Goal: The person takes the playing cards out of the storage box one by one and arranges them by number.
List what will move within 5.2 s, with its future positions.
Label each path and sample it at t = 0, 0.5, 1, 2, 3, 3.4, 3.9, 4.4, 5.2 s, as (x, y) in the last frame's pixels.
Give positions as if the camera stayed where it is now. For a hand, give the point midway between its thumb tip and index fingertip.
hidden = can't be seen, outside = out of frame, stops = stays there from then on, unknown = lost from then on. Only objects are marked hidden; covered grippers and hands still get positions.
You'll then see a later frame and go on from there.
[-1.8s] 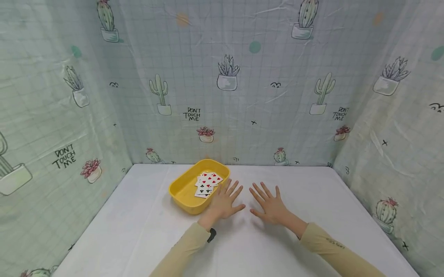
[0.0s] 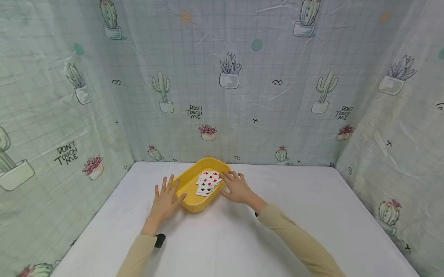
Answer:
right hand: (218, 183) (207, 181) (205, 178) (207, 181) (205, 184) (205, 184) (204, 178) (209, 175) (216, 178)

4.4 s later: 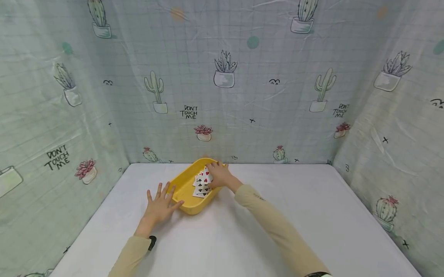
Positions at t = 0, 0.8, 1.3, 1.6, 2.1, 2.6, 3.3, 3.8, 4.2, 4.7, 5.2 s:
six of hearts playing card: (209, 177) (218, 180) (232, 183) (240, 187) (244, 192) stops
right hand: (205, 175) (212, 179) (228, 182) (236, 187) (239, 192) (236, 192) (236, 193) (237, 194) (236, 192) (226, 178) (212, 176)

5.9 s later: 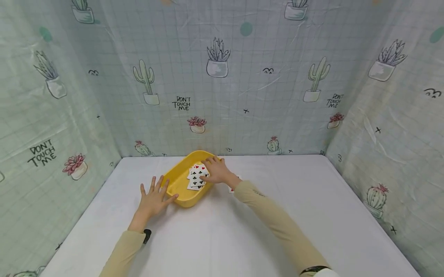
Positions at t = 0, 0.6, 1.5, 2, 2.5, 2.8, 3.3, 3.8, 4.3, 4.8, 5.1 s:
six of clubs playing card: (197, 178) (197, 178) (196, 178) (197, 176) (196, 177) (195, 176) (194, 173) (193, 172) (197, 172) (205, 177) (212, 179)
right hand: (199, 170) (195, 173) (193, 179) (195, 181) (194, 181) (193, 178) (191, 173) (190, 171) (196, 171) (202, 176) (210, 179)

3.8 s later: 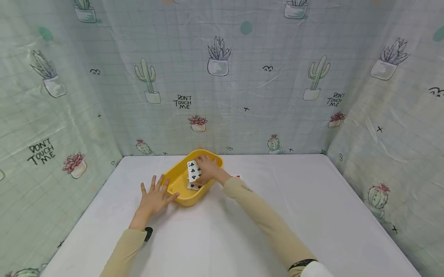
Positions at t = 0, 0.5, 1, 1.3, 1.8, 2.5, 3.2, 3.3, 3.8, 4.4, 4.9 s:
six of clubs playing card: (195, 171) (200, 171) (207, 176) (215, 178) (226, 176) (245, 179) (252, 181) stops
right hand: (192, 170) (198, 170) (204, 175) (212, 178) (224, 176) (242, 179) (249, 181) stops

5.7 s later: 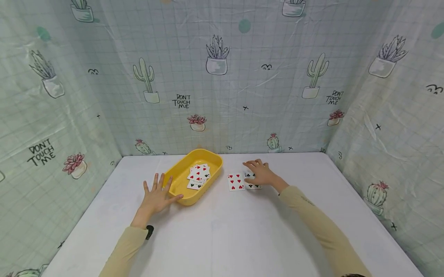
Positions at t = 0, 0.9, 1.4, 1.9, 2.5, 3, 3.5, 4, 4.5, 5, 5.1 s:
right hand: (242, 172) (218, 168) (206, 169) (199, 171) (196, 172) (197, 179) (197, 180) (196, 179) (195, 178) (195, 174) (195, 173)

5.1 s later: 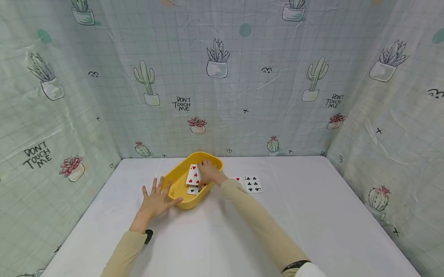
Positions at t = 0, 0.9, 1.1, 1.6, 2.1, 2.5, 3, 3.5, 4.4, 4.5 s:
five of hearts playing card: (194, 175) (203, 169) (205, 169) (215, 176) (225, 186) (232, 194) (237, 202) (237, 209) stops
right hand: (195, 175) (204, 170) (206, 171) (217, 176) (227, 185) (234, 193) (238, 202) (239, 209) stops

